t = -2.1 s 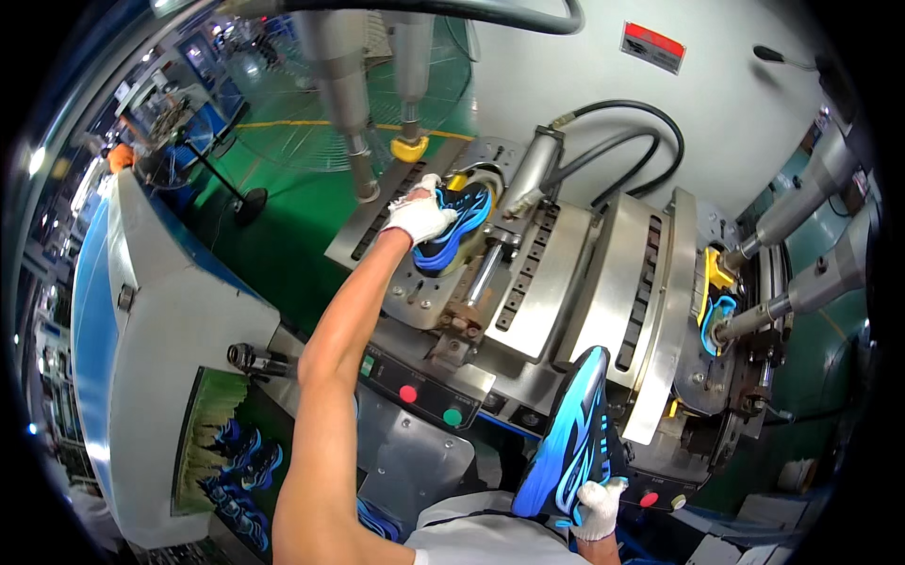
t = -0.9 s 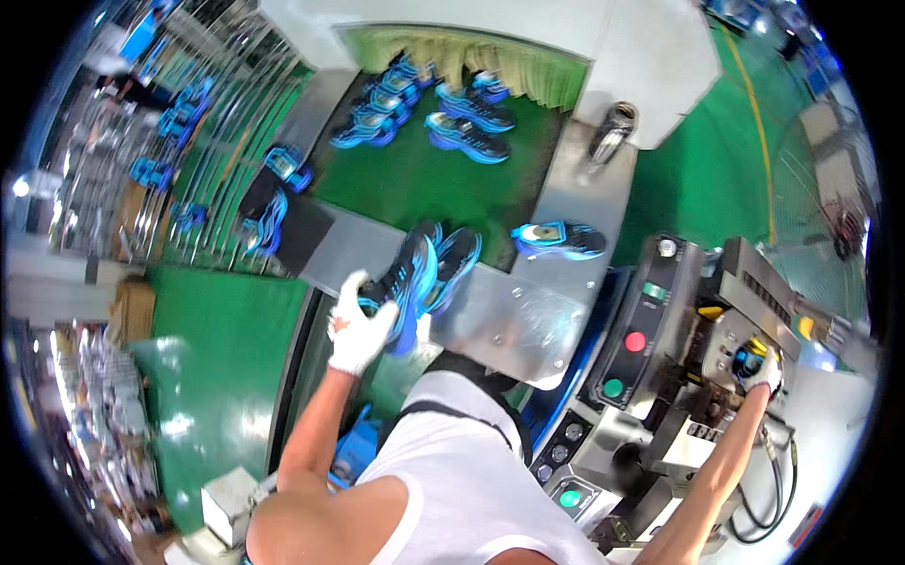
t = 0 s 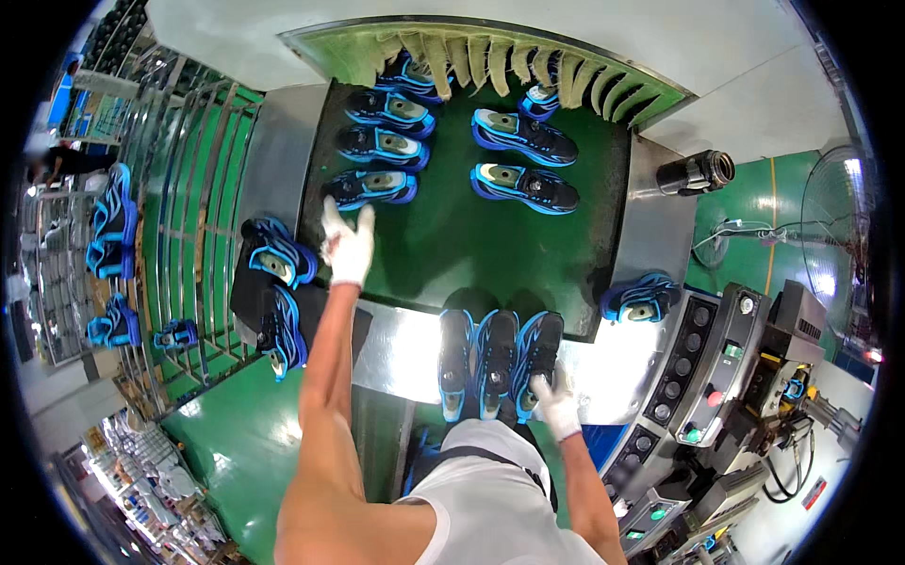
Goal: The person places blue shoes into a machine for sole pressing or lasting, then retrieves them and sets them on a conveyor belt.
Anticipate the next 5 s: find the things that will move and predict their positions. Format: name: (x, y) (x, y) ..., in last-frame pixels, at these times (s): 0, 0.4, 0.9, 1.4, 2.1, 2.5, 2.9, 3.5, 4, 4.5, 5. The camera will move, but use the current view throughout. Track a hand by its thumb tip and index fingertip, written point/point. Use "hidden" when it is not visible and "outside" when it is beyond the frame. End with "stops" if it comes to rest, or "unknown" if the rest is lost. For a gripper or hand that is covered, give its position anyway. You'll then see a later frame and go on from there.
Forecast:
black and blue sneaker: (371, 188) (397, 206) (680, 496) outside outside (697, 506) (715, 509) (708, 538) stops
black and blue sneaker: (702, 542) (702, 542) (702, 542) (702, 542) (694, 531) (609, 442) (548, 364) (574, 383) (580, 397) outside outside
black and blue sneaker: (536, 364) (536, 364) (536, 364) (536, 364) (536, 364) (536, 364) (536, 364) (536, 364) (583, 389) outside outside
left hand: (369, 210)/(326, 199) (385, 198)/(377, 193) (655, 518)/(676, 520) (687, 537)/(705, 519) (698, 519)/(710, 505) (590, 435)/(609, 397) (551, 371)/(531, 339) (526, 376)/(508, 338) (543, 409)/(534, 381) outside/(555, 558) outside
right hand: (534, 381)/(557, 357) (516, 386)/(556, 358) (638, 494)/(659, 481) outside outside (696, 497)/(693, 498) (702, 505)/(701, 514) (578, 428)/(605, 413) (572, 415)/(568, 413) outside outside

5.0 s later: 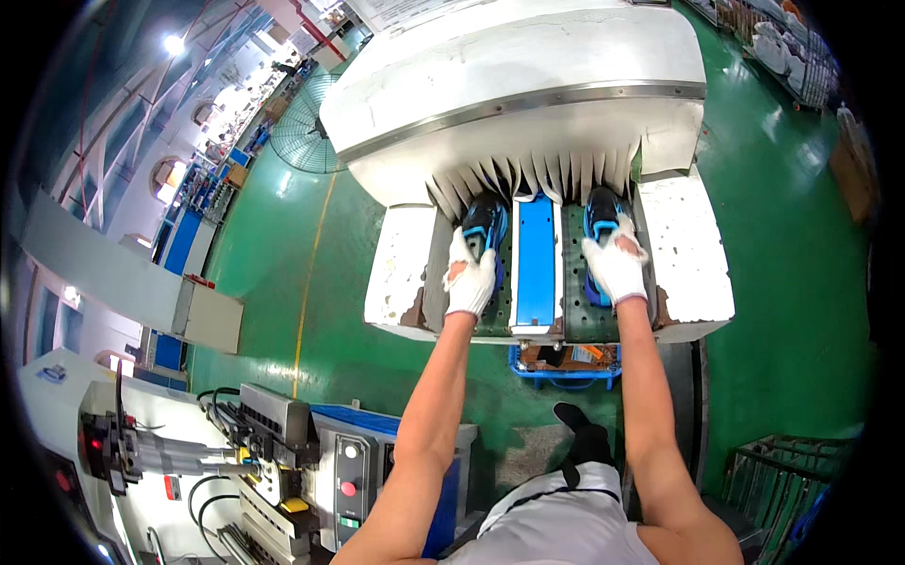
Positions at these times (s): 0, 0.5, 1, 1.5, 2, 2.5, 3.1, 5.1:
black and blue sneaker: (482, 240) (472, 271) (472, 271) (472, 271) (472, 271) hidden hidden hidden
black and blue sneaker: outside outside outside outside outside (334, 545) (334, 535) (285, 526)
left hand: (489, 251)/(455, 227) (484, 487)/(482, 485) outside outside outside outside outside outside
right hand: (587, 242)/(621, 218) (491, 412)/(492, 395) (470, 473)/(470, 460) (457, 533)/(457, 513) outside (305, 549)/(327, 560) (322, 529)/(323, 538) (300, 549)/(304, 546)

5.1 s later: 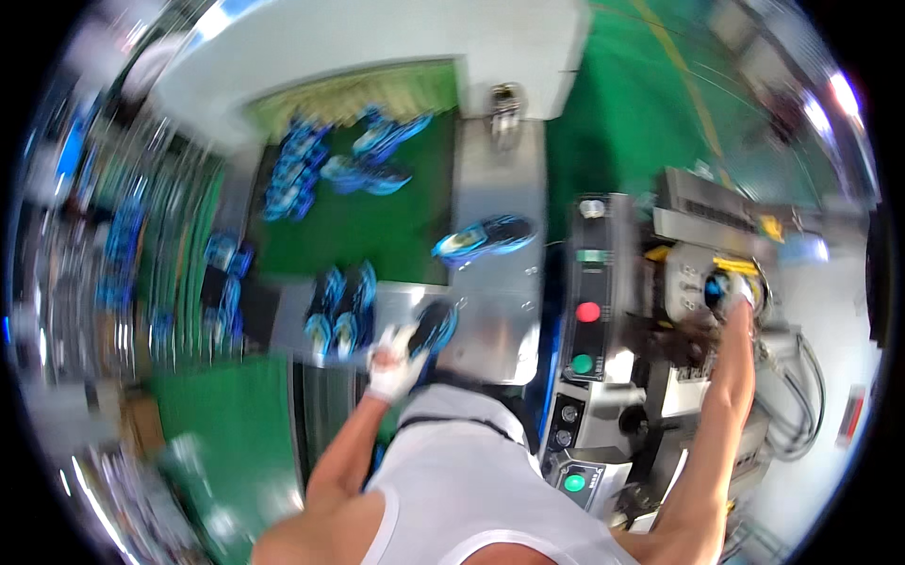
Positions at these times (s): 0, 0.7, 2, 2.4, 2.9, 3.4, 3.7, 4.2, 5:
black and blue sneaker: (428, 336) (372, 335) (372, 335) (372, 335) (372, 335) (372, 335) (372, 335) (372, 335) (387, 318)
black and blue sneaker: (690, 513) (690, 513) (690, 513) (690, 513) (674, 487) (664, 509) (547, 445) (418, 342) (428, 334)
black and blue sneaker: (724, 290) (744, 282) stops
black and blue sneaker: (287, 202) (287, 202) (369, 279) (502, 525) outside outside (676, 490) (681, 471) (694, 510)
left hand: (412, 361)/(400, 336) (364, 329)/(356, 309) (357, 299)/(359, 292) (556, 539)/(586, 545) (666, 487)/(688, 461) (656, 488)/(672, 467) (506, 415)/(524, 393) (410, 347)/(387, 318) (393, 348)/(374, 318)
right hand: (705, 254)/(700, 257) (566, 363)/(602, 334) (359, 335)/(403, 314) (493, 513)/(522, 497) outside outside/(584, 564) (675, 487)/(673, 491) (684, 464)/(676, 472) (421, 371)/(457, 354)

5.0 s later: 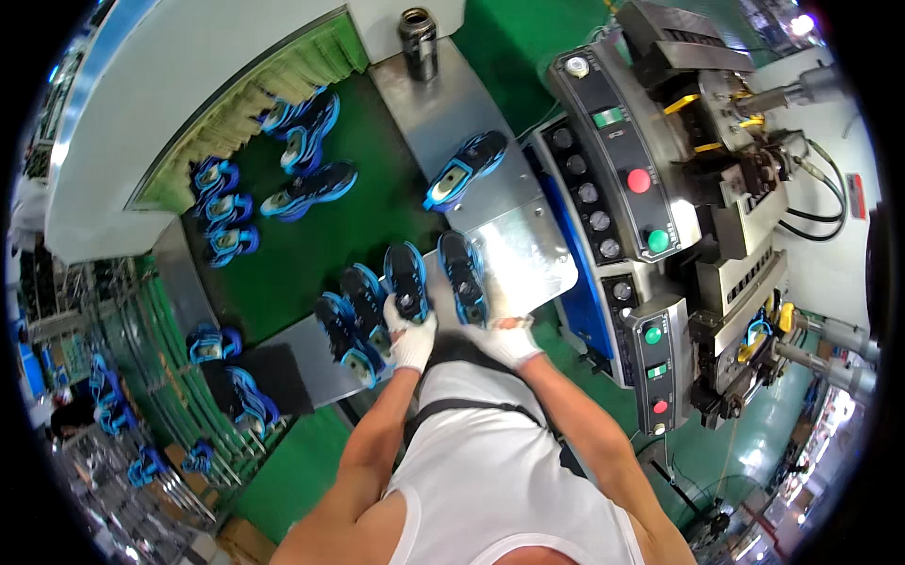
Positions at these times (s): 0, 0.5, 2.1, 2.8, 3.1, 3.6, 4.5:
black and blue sneaker: (407, 287) (469, 289) hidden hidden hidden hidden hidden
black and blue sneaker: (464, 278) (519, 324) hidden hidden hidden hidden hidden
black and blue sneaker: (740, 111) (740, 111) (740, 111) (740, 111) (740, 111) (740, 111) (725, 123)
black and blue sneaker: (308, 191) (308, 191) (308, 191) (325, 198) (366, 212) (600, 287) (735, 310)
left hand: (431, 313)/(395, 295) (454, 319)/(432, 285) (467, 215)/(457, 214) (322, 216)/(315, 202) (355, 222)/(338, 195) (556, 250)/(566, 192) (701, 127)/(713, 122)
right hand: (474, 320)/(500, 284) (516, 330)/(518, 335) (583, 436)/(589, 426) (560, 380)/(579, 368) (526, 320)/(536, 306) (621, 330)/(604, 289) (752, 355)/(732, 292)

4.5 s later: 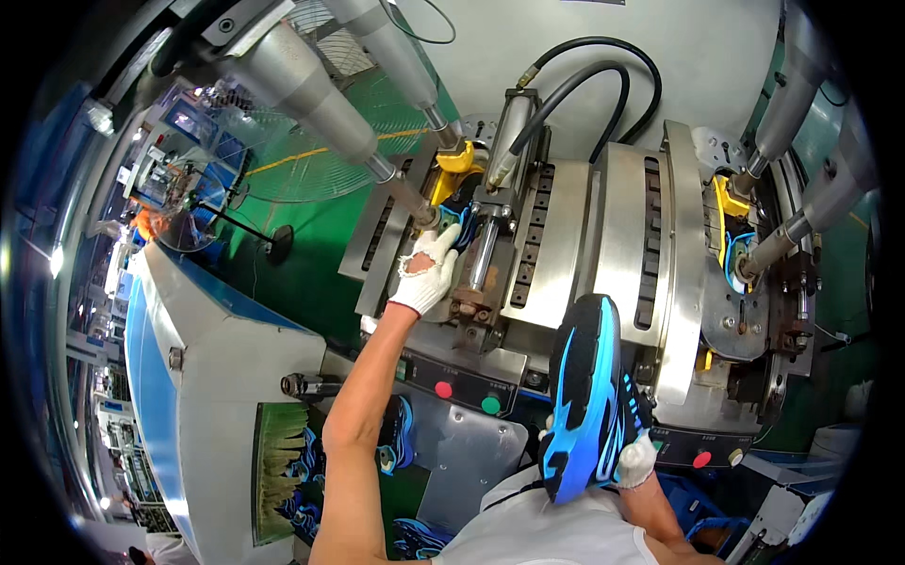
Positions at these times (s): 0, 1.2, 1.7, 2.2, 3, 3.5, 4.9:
black and blue sneaker: (457, 219) (414, 511) (432, 524) (440, 527) stops
black and blue sneaker: (737, 254) (737, 254) (737, 254) (737, 254) (737, 254) (737, 254) (681, 357)
black and blue sneaker: (594, 400) (489, 213) (455, 222) (444, 203) stops
black and blue sneaker: (340, 548) (340, 548) (340, 548) (340, 548) (347, 540) (386, 511) (763, 384)
left hand: (453, 254)/(456, 228) (418, 520)/(397, 520) (448, 516)/(431, 522) (394, 513)/(387, 511) (341, 541)/(335, 545) (402, 516)/(396, 515) (637, 378)/(625, 334)
right hand: (622, 449)/(581, 383) (475, 208)/(481, 205) (435, 209)/(441, 208) (507, 426)/(510, 385) (477, 529)/(486, 498) (427, 533)/(423, 503) (744, 407)/(746, 388)

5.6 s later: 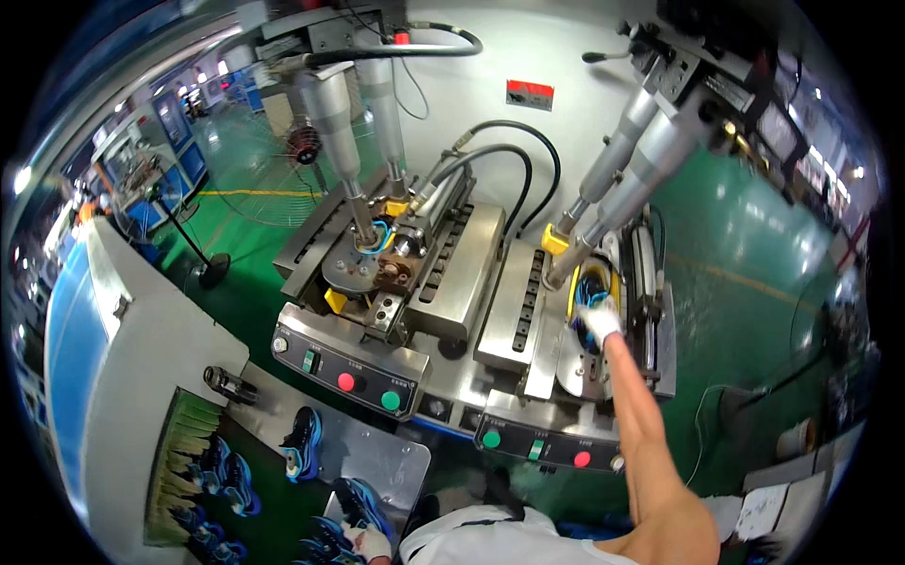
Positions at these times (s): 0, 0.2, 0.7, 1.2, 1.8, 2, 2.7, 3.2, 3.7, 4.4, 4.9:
black and blue sneaker: (340, 546) (340, 546) (341, 540) (356, 515) outside outside (734, 559) hidden hidden hidden hidden
black and blue sneaker: (362, 514) (359, 513) (367, 511) (403, 510) outside hidden hidden hidden hidden hidden hidden
black and blue sneaker: (591, 304) (609, 301) stops
black and blue sneaker: hidden hidden (196, 471) hidden hidden hidden hidden (194, 468) (268, 507) (356, 473) (446, 382)
left hand: (365, 523)/(348, 522) (378, 529)/(349, 523) (371, 547)/(340, 549) (367, 529)/(344, 519) outside/(644, 543) outside/(727, 554) (486, 519)/(476, 504) (204, 465)/(199, 467) (262, 512)/(245, 506) (329, 451)/(332, 419) (350, 340)/(352, 307)
right hand: (579, 307)/(605, 298) (512, 394)/(541, 353) (390, 531)/(397, 497) (402, 522)/(435, 522) outside unknown

